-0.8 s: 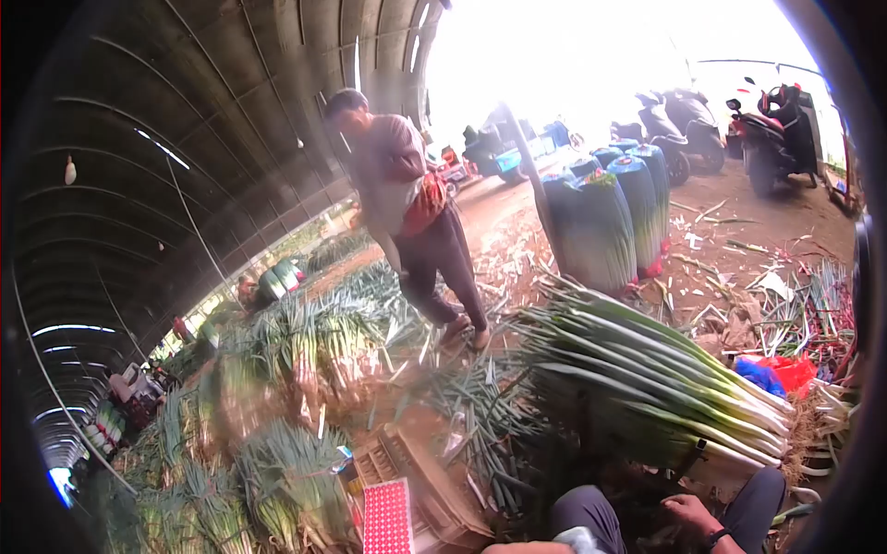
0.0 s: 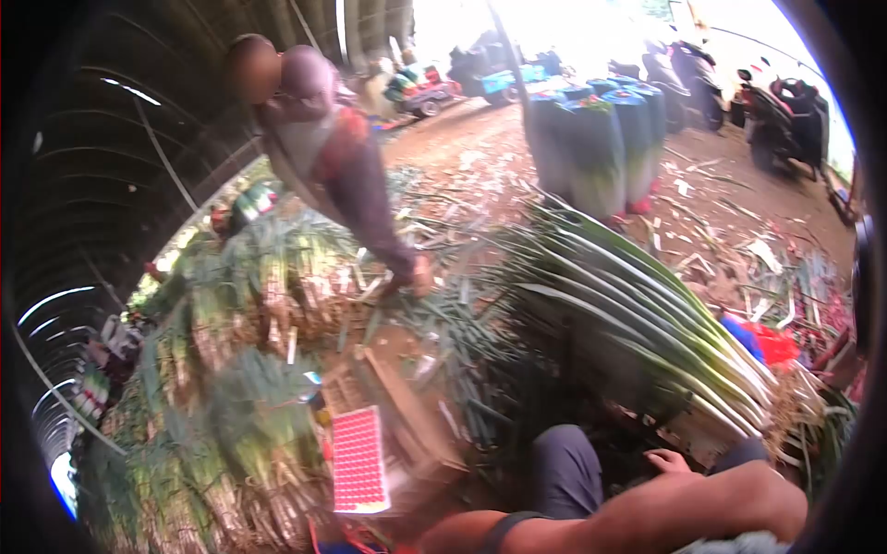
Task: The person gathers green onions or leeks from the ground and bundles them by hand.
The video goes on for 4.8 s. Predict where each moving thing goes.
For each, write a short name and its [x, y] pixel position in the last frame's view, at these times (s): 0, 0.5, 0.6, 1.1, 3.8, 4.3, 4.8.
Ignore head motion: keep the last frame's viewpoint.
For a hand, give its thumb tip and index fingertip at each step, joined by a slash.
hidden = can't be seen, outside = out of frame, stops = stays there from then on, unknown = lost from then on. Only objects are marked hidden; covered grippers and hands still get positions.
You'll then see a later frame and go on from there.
crumpled gray cloth: [735, 544] hidden hidden hidden hidden hidden [392, 459]
left hand: outside [593, 490]/[589, 485] [593, 493]/[586, 489] [595, 508]/[585, 509] unknown

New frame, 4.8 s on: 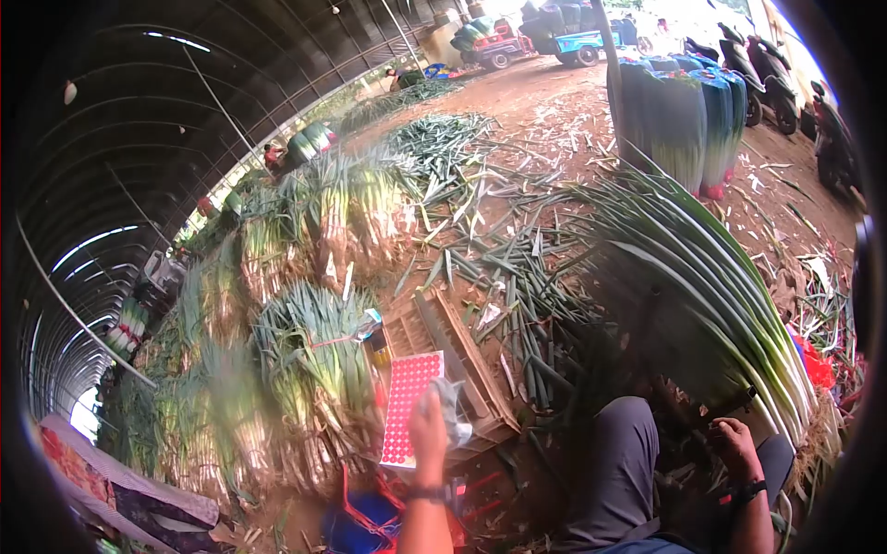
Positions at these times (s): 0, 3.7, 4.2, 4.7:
right hand: [719, 424]/[714, 423] [723, 390]/[717, 391] [725, 387]/[719, 387] [722, 378]/[716, 378]

